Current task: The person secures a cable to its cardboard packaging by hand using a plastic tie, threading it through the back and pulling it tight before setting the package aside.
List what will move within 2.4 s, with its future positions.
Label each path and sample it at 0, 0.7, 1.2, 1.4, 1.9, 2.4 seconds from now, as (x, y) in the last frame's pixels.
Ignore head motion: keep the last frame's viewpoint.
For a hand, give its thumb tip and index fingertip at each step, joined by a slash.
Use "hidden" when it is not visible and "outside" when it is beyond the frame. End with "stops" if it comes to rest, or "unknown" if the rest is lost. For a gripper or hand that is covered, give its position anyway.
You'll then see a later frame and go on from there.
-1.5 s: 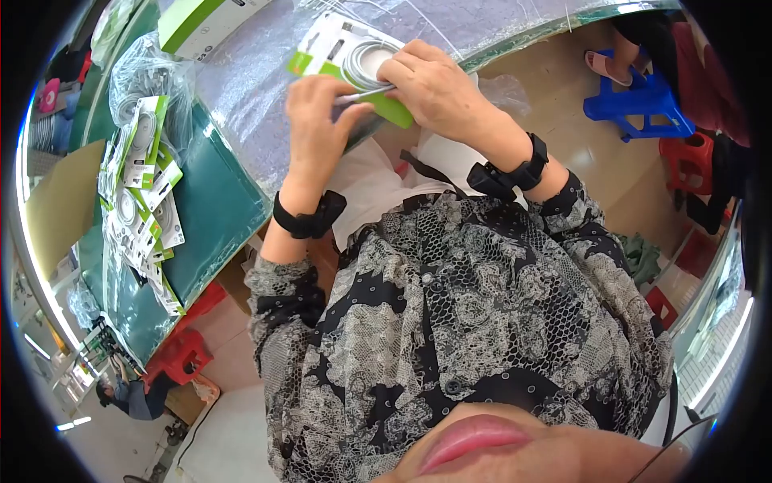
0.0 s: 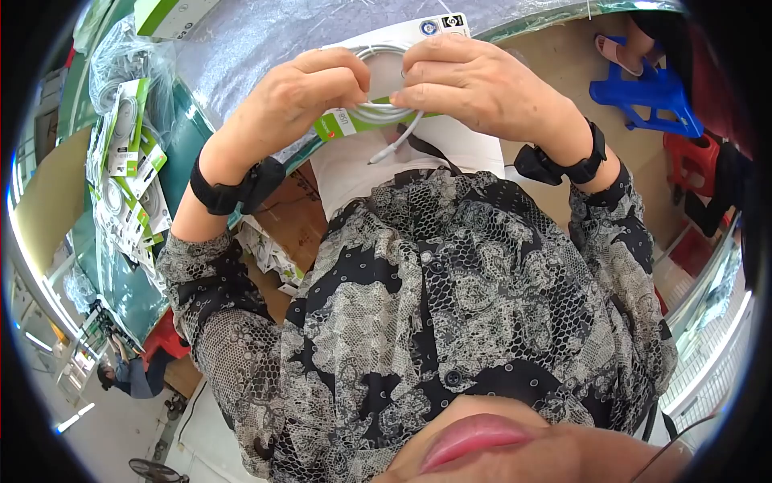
green and white packaging card with coiled cable: (384, 78) outside (396, 33) (428, 58) (414, 59) (382, 32)
left hand: (346, 100)/(353, 96) (383, 134)/(387, 90) (380, 69)/(386, 57) (394, 82)/(401, 70) (369, 63)/(370, 60) (360, 66)/(367, 42)
right hand: (431, 107)/(410, 96) (437, 40)/(426, 17) (436, 68)/(414, 36) (437, 67)/(418, 56) (423, 51)/(414, 39) (420, 84)/(391, 55)

